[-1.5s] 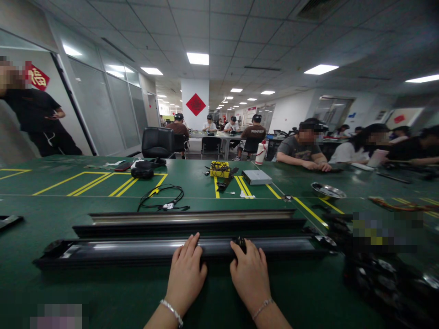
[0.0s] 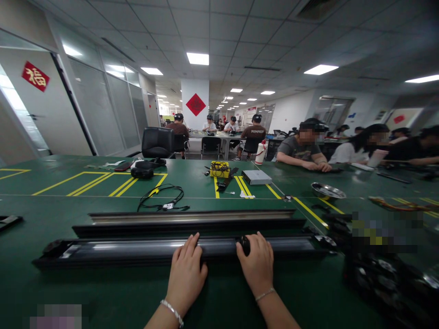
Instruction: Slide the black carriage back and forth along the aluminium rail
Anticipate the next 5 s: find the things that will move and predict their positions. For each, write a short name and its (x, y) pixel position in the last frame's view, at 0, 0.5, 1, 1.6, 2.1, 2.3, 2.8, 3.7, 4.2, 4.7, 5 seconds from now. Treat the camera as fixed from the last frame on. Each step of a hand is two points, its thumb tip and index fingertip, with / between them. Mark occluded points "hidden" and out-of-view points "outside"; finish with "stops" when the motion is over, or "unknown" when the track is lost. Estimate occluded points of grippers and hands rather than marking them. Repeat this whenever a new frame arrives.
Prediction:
left hand: (199, 262)/(204, 256) (199, 262)/(204, 255) (199, 262)/(204, 254) (199, 262)/(203, 255) (199, 262)/(203, 255) (198, 262)/(203, 255) (198, 261)/(203, 254) (198, 262)/(203, 255) (198, 262)/(203, 255) (199, 262)/(203, 253) (198, 261)/(204, 241)
right hand: (242, 244)/(246, 238) (242, 245)/(245, 239) (243, 245)/(246, 238) (245, 244)/(247, 237) (247, 244)/(249, 236) (246, 243)/(249, 237) (246, 244)/(249, 236) (249, 242)/(253, 236) stops

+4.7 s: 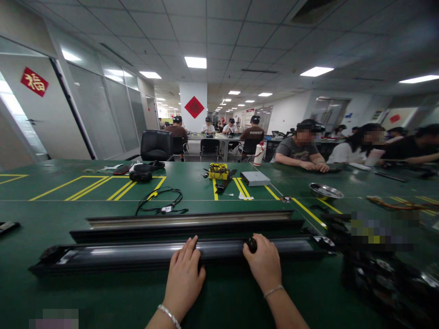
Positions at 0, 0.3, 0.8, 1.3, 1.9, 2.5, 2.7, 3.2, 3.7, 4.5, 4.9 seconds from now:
left hand: (197, 265)/(202, 256) (196, 265)/(203, 244) stops
right hand: (249, 244)/(252, 238) (249, 245)/(252, 241) (250, 244)/(252, 241) (251, 244)/(252, 241) (251, 244)/(252, 240) (252, 244)/(252, 239) (252, 244)/(252, 239) (254, 243)/(253, 240) (255, 243)/(255, 238) stops

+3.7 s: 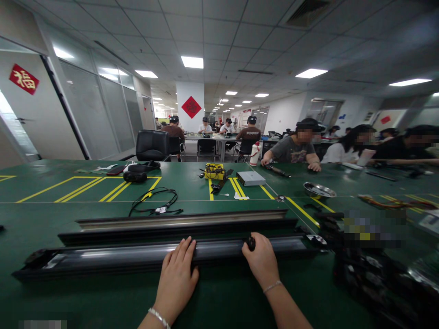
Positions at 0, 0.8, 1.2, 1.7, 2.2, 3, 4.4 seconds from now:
black carriage with round knob: (250, 243) (252, 243) (254, 243) (255, 243) (256, 243) (259, 242) (262, 242)
right hand: (249, 243)/(249, 237) (251, 243)/(251, 238) (252, 243)/(253, 236) (253, 243)/(252, 237) (254, 243)/(254, 238) (256, 243)/(257, 237) (260, 242)/(260, 235)

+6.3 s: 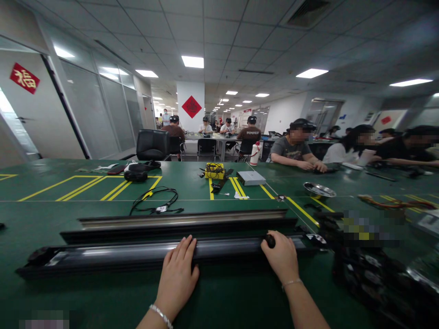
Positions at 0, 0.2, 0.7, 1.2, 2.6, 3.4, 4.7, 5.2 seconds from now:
black carriage with round knob: (270, 241) (270, 241) (272, 240) (274, 240) (278, 240) (279, 239) (287, 239) (287, 239)
right hand: (266, 241)/(267, 235) (266, 240)/(267, 235) (267, 240)/(269, 234) (270, 240)/(270, 234) (273, 240)/(273, 234) (276, 239)/(276, 233) (282, 239)/(282, 234) (282, 239)/(283, 234)

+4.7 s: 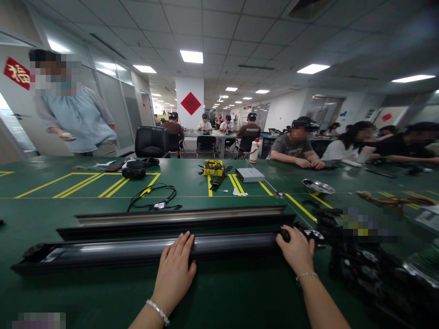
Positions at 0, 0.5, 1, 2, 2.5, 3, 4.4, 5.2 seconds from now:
black carriage with round knob: (285, 235) (285, 235) (284, 234) (290, 235) (289, 236) (288, 236) (294, 235) (301, 235)
left hand: (189, 259)/(193, 237) (189, 259)/(194, 237) (189, 258)/(194, 237) (189, 259)/(193, 237) (190, 259)/(196, 236) (221, 259)/(224, 234) stops
right hand: (280, 235)/(280, 230) (280, 235)/(281, 230) (280, 234)/(281, 230) (283, 234)/(286, 229) (284, 234)/(286, 229) (284, 235)/(286, 229) (288, 234)/(291, 230) (295, 233)/(300, 230)

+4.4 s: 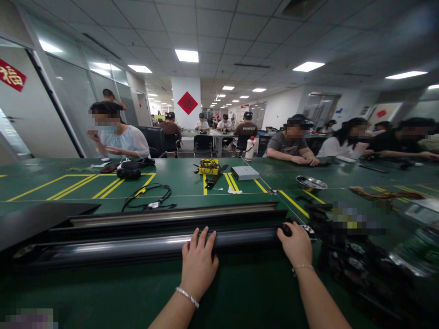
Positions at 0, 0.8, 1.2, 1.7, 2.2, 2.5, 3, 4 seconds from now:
black carriage with round knob: (286, 230) (293, 230) (298, 231) (302, 231) (305, 231) stops
right hand: (280, 229)/(284, 225) (287, 229)/(292, 226) (290, 229)/(299, 227) (292, 228)/(300, 230) (297, 228)/(302, 228) (298, 227)/(302, 229) (299, 227)/(303, 227) (301, 228)/(305, 226)

